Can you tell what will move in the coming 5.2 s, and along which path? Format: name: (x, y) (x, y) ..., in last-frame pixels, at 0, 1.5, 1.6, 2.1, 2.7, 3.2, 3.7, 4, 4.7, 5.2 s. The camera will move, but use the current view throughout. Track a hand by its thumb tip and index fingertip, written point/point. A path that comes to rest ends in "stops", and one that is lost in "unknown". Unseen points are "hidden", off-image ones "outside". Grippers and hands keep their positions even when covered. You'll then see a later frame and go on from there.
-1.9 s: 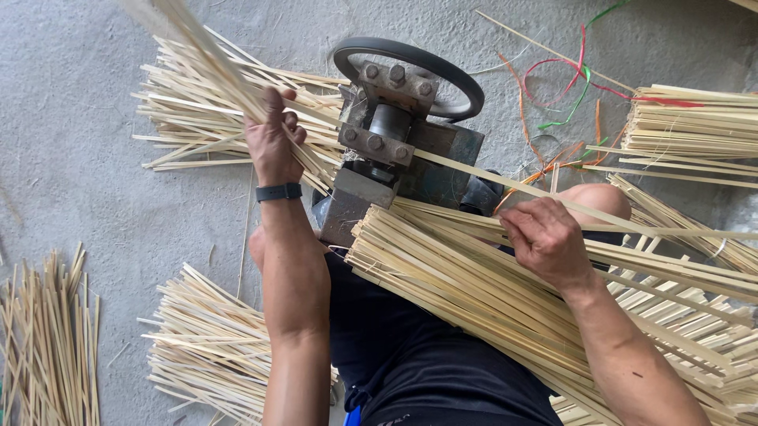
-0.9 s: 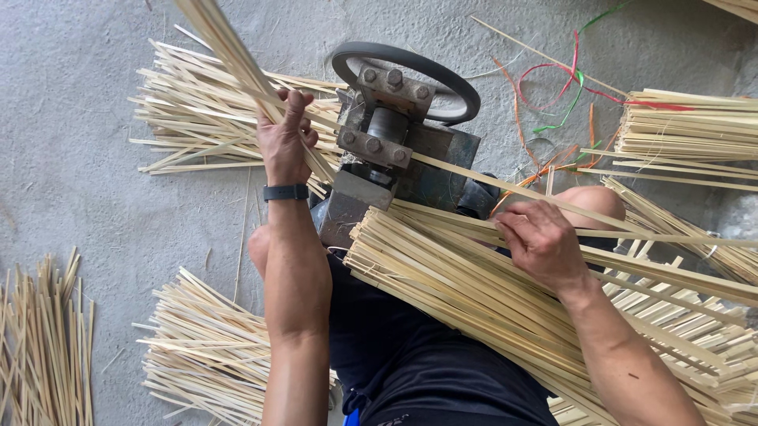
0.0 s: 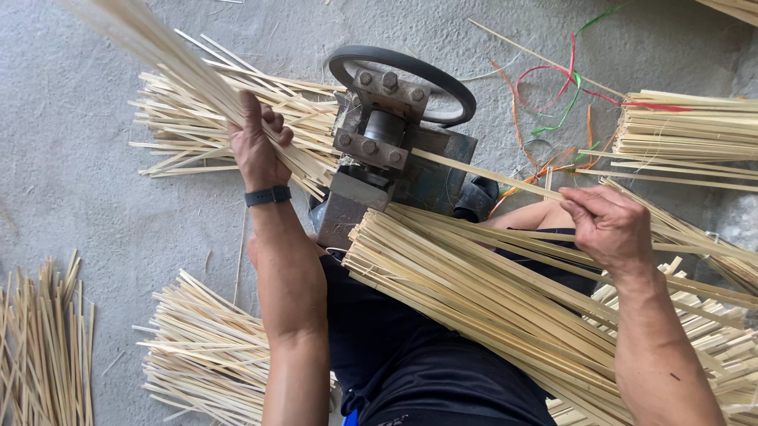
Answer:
handheld bunch of bamboo strips: (207, 85) (256, 82) (260, 82) (194, 91) (246, 84) (218, 86) (237, 85) (168, 99) (252, 91) (191, 96)
thin bamboo strip: hidden (410, 144) (321, 113) hidden hidden hidden hidden hidden hidden hidden
thin bamboo strip: hidden (569, 246) (570, 249) (583, 213) (174, 64) hidden hidden hidden hidden hidden
thin bamboo strip: hidden hidden hidden hidden (566, 231) (563, 205) (158, 68) hidden hidden hidden
thin bamboo strip: hidden hidden hidden hidden hidden hidden (584, 206) (580, 201) (291, 107) hidden
thin bamboo strip: hidden hidden hidden hidden hidden hidden hidden hidden (558, 256) (574, 215)
left hand: (243, 95)/(249, 103) (287, 91)/(285, 92) (291, 91)/(289, 91) (219, 98)/(232, 100) (274, 94)/(273, 94) (258, 100)/(254, 91) (266, 96)/(271, 96) (210, 108)/(223, 110) (281, 90)/(277, 87) (216, 99)/(229, 101)
right hand: (557, 200)/(556, 191) (506, 226)/(509, 222) (517, 230)/(519, 227) (510, 203)/(512, 189) (543, 230)/(544, 222) (499, 222)/(503, 212) (565, 208)/(571, 198) (566, 202)/(574, 194) (514, 243)/(515, 238) (515, 197)/(518, 186)

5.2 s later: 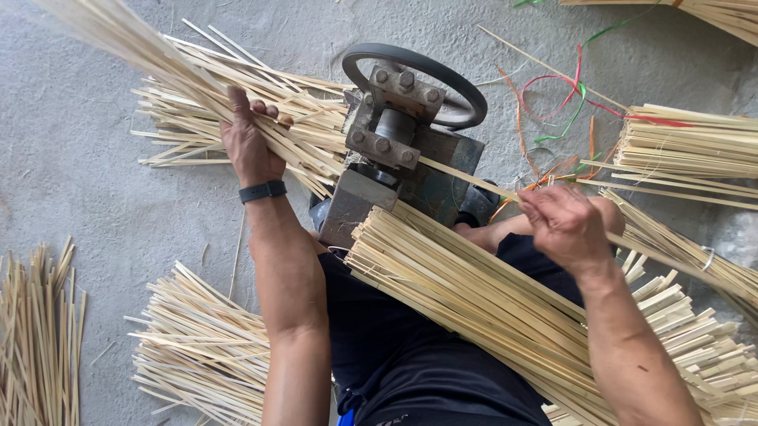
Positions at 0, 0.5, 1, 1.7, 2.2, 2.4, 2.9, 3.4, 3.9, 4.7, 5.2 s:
handheld bunch of bamboo strips: (201, 89) (260, 81) (202, 81) (232, 76) (251, 78) (268, 81) (206, 80) (251, 78) (243, 79) (267, 81) (180, 93)
thin bamboo strip: (580, 224) (258, 89) hidden hidden hidden hidden hidden hidden hidden hidden hidden
thin bamboo strip: hidden (568, 260) (578, 221) (159, 62) hidden hidden hidden hidden hidden hidden hidden
thin bamboo strip: hidden hidden hidden (579, 241) (513, 189) (311, 106) hidden hidden hidden hidden hidden
thin bamboo strip: hidden hidden hidden hidden hidden hidden (588, 224) (392, 147) (171, 58) hidden hidden
thin bamboo strip: hidden hidden hidden hidden hidden hidden (550, 274) (545, 261) (590, 219) (223, 59) hidden
left hand: (227, 92)/(239, 95) (291, 89)/(290, 84) (213, 88)/(227, 80) (263, 86)/(266, 87) (297, 90)/(281, 87) (304, 89)/(295, 86) (241, 92)/(239, 82) (300, 96)/(289, 89) (266, 83)/(279, 89) (268, 70)/(278, 69) (213, 95)/(222, 97)
right hand: (522, 203)/(525, 193) (524, 245)/(524, 240) (506, 209)/(509, 193) (550, 234)/(549, 225) (493, 244)/(493, 234) (494, 265)/(498, 259) (559, 219)/(565, 211) (517, 253)/(527, 233) (530, 199)/(527, 190) (489, 263)/(489, 252) (527, 244)/(523, 232)

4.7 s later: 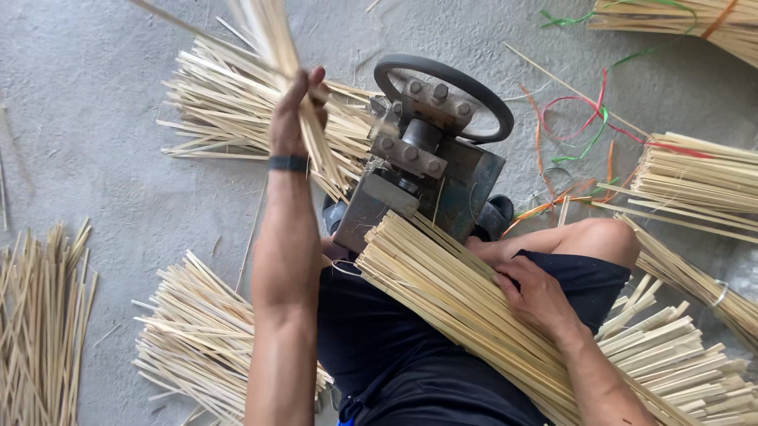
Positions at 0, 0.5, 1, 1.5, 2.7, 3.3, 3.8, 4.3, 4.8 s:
handheld bunch of bamboo strips: (294, 85) (211, 91) (291, 96) (297, 97) (282, 92) (263, 93) (292, 92) (232, 90) (295, 101)
thin bamboo strip: hidden (569, 270) (555, 226) (258, 72) hidden hidden hidden hidden hidden
thin bamboo strip: hidden hidden hidden (575, 278) (220, 66) hidden hidden hidden hidden
thin bamboo strip: hidden hidden hidden hidden (559, 291) (576, 237) (298, 100) hidden hidden
thin bamboo strip: hidden hidden hidden hidden hidden hidden (575, 279) (574, 236) (280, 86)
left hand: (296, 74)/(305, 74) (243, 95)/(250, 97) (334, 113)/(318, 104) (324, 100)/(323, 95) (317, 101)/(316, 96) (306, 98)/(290, 93) (326, 103)/(326, 100) (271, 99)/(274, 97) (318, 98)/(325, 97)
right hand: (497, 278)/(498, 267) (536, 261)/(532, 248) (506, 245)/(509, 228) (531, 265)/(531, 254) (540, 279)/(537, 276) (529, 228)/(534, 212) (557, 271)/(554, 263) (520, 234)/(523, 224) (527, 284)/(528, 279)

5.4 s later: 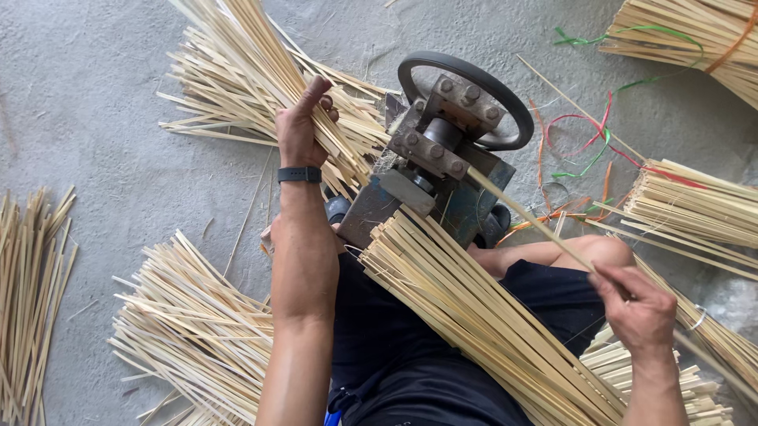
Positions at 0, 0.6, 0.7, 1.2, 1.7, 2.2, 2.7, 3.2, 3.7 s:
handheld bunch of bamboo strips: (287, 85) (330, 88) (330, 89) (273, 77) (322, 85) (304, 75) (308, 78) (279, 74) (273, 75)
thin bamboo strip: (610, 280) (387, 126) (359, 104) hidden hidden hidden hidden hidden hidden
thin bamboo strip: hidden hidden (544, 320) (582, 271) (481, 190) (263, 49) hidden hidden hidden
thin bamboo strip: hidden hidden hidden (569, 283) (571, 283) (614, 262) (427, 154) hidden hidden
left hand: (318, 82)/(323, 83) (361, 97)/(362, 94) (362, 97)/(363, 94) (300, 83)/(305, 75) (360, 99)/(359, 94) (333, 88)/(339, 91) (346, 92)/(348, 86) (302, 77)/(313, 82) (309, 86)/(301, 68)
right hand: (592, 278)/(596, 265) (507, 302)/(509, 292) (515, 300)/(515, 294) (561, 261)/(561, 251) (522, 257)/(528, 245) (599, 263)/(610, 246) (500, 301)/(501, 289) (529, 296)/(527, 291) (510, 308)/(515, 289)

